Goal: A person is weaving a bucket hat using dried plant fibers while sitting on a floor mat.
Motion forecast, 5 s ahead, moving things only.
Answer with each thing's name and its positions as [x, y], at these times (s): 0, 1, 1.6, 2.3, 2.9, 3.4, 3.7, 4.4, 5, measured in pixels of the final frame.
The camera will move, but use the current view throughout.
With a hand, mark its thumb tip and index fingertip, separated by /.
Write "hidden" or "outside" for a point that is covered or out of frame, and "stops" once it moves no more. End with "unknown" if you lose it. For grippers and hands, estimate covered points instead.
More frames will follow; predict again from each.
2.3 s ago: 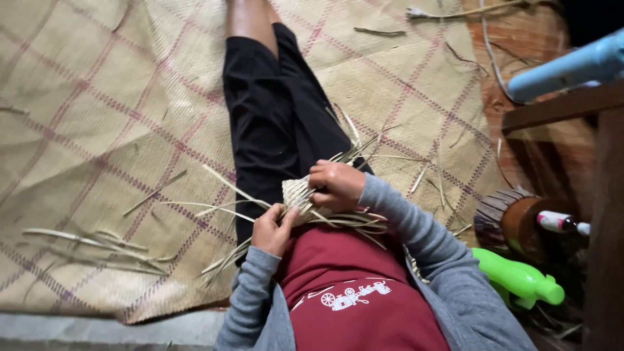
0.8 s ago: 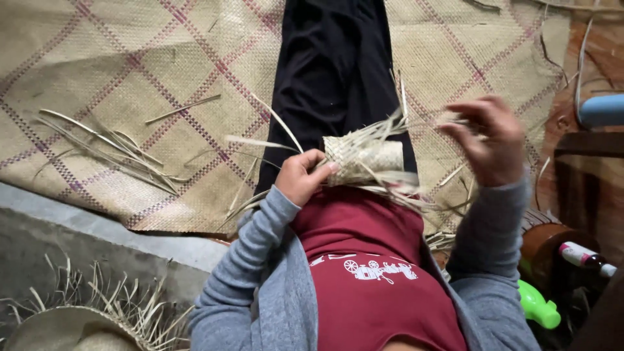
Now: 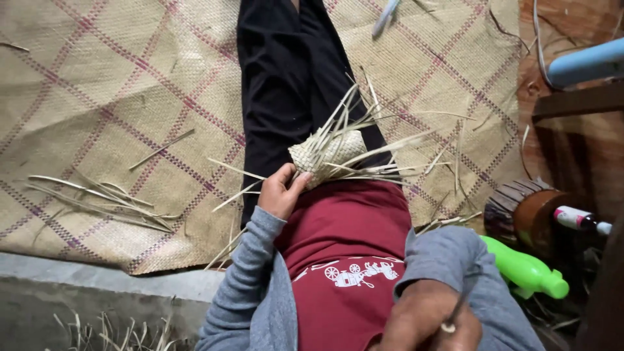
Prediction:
small woven straw hat piece with loose strands: [327, 156] [315, 142] [325, 146] [309, 144] [309, 141] [305, 140] [309, 141] [308, 142] [335, 139]
thin metal weaving pin: [458, 308] [471, 318] hidden hidden [312, 119] [309, 118] [299, 121] [278, 129] hidden
left hand: [307, 177]/[301, 183] [279, 150]/[278, 141] [298, 168]/[296, 147] [221, 227]/[226, 222] [122, 291]/[130, 282] [94, 232]/[94, 232] [266, 265]/[279, 249] [218, 134]/[230, 129] [173, 152]/[193, 141]
right hand: [445, 349]/[420, 341] [436, 342]/[403, 335] [372, 229]/[352, 230] [303, 145]/[301, 129] [308, 138]/[306, 122] [306, 141]/[303, 124] [309, 142]/[301, 127] [290, 145]/[282, 135] [256, 165]/[255, 159]

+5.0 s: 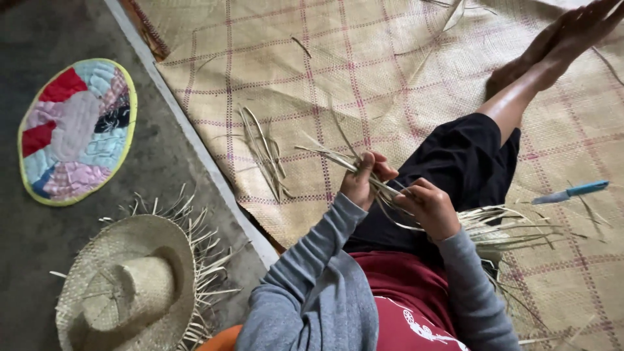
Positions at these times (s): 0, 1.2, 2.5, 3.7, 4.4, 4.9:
small woven straw hat piece with loose strands: [473, 229] [485, 226] [471, 226] [478, 229] [434, 253] [439, 253]
left hand: [365, 153]/[379, 157] [337, 167]/[333, 159] [353, 185]/[351, 183] [245, 162]/[211, 152] [426, 234]/[436, 227] [412, 246]/[410, 248]
right hand: [398, 201]/[401, 198] [409, 188]/[418, 178] [369, 206]/[370, 207] [432, 246]/[423, 234] [447, 259]/[453, 248] [450, 268]/[460, 256]

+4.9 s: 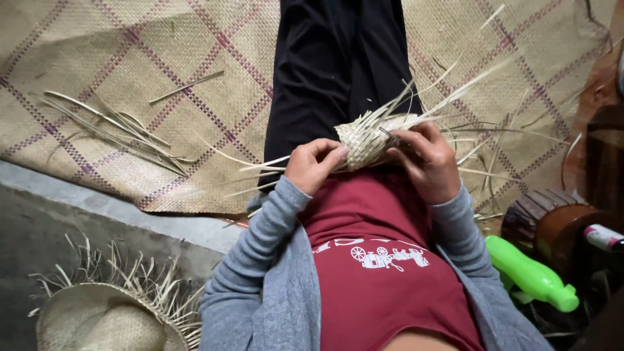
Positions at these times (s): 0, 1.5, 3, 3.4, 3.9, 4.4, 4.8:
thin metal weaving pin: [387, 133] [373, 162] [367, 162] [364, 160] [359, 161] stops
left hand: [343, 150]/[343, 151] [330, 163]/[329, 156] [347, 169]/[341, 167] [338, 163]/[336, 167] stops
right hand: [389, 150]/[393, 131] [394, 177]/[383, 168] [388, 169]/[375, 166] [389, 167]/[375, 163] [384, 170]/[370, 164] [386, 164]/[373, 162] [379, 172]/[370, 164]

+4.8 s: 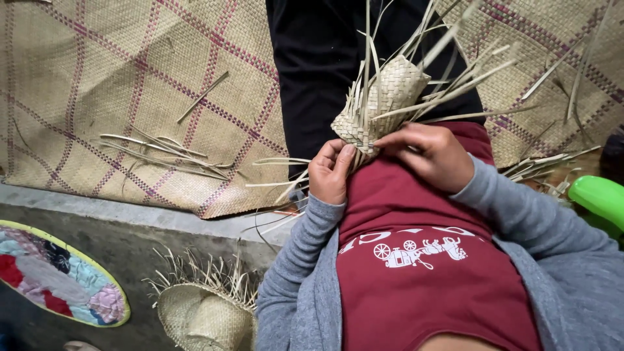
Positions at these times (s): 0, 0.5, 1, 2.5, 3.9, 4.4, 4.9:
small woven straw hat piece with loose strands: [380, 103] [380, 103] [380, 104] [383, 105] [387, 99] [384, 106] [373, 126]
left hand: [350, 147]/[352, 145] [350, 148]/[354, 147] [351, 148]/[353, 147] [353, 148]/[356, 146] [354, 145]/[357, 137] [347, 143]/[356, 146] [270, 196]/[276, 199]
right hand: [392, 152]/[379, 147] [393, 149]/[379, 147] [393, 149]/[380, 146] [386, 147]/[381, 146] [385, 144]/[381, 142] [381, 147]/[378, 142] [376, 147]/[373, 141]

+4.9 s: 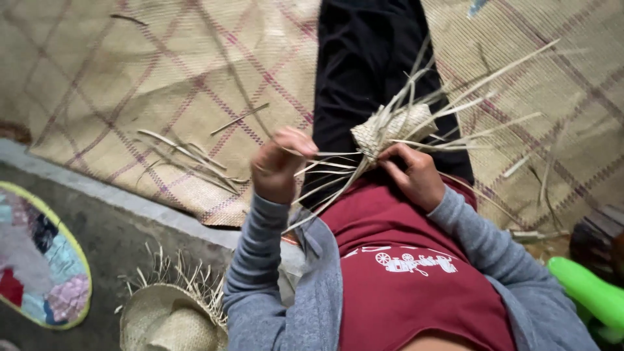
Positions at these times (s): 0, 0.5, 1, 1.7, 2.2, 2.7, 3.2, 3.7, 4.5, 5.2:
small woven straw hat piece with loose strands: [392, 130] [395, 133] [395, 128] [391, 127] [390, 129] [391, 127] [393, 129] [393, 131] [395, 116] [391, 123]
left hand: [310, 148]/[313, 152] [165, 109]/[161, 97] [313, 154]/[319, 146] [359, 166]/[361, 160] [360, 157]/[358, 153] [366, 153]/[365, 154] [369, 163]/[365, 165] [367, 162]/[361, 162] [345, 138]/[344, 124] [366, 154]/[334, 124]
right hand: [382, 163]/[381, 157] [383, 164]/[382, 158] [385, 162]/[383, 157] [384, 162]/[382, 156] [384, 163]/[382, 157] [384, 163]/[382, 157] [385, 164]/[384, 159] [404, 176]/[389, 164] [505, 200]/[486, 183] [497, 217]/[483, 205]

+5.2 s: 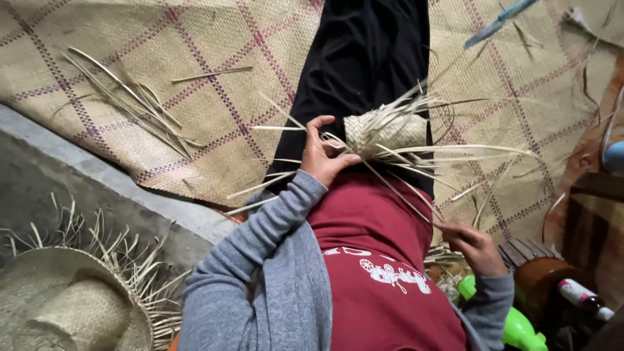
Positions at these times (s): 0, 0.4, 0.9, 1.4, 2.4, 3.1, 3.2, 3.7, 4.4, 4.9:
small woven straw hat piece with loose strands: [384, 134] [386, 132] [387, 133] [387, 135] [394, 137] [391, 146] [387, 144] [383, 150] [381, 155] [393, 132]
left hand: [359, 159]/[332, 118] [355, 148]/[347, 136] [352, 146]/[342, 132] [353, 147]/[342, 132] [367, 159]/[356, 131] [367, 165]/[371, 136] [367, 167]/[372, 135] [360, 169]/[370, 141] [361, 163]/[379, 143] [377, 150]/[387, 144]
right hand: [447, 240]/[439, 228] [454, 243]/[449, 234] [452, 245]/[447, 237] [459, 251]/[455, 245] outside [412, 184]/[406, 181] [398, 164]/[389, 165] [396, 158]/[394, 154] [391, 155]/[389, 157] [400, 139]/[397, 142]

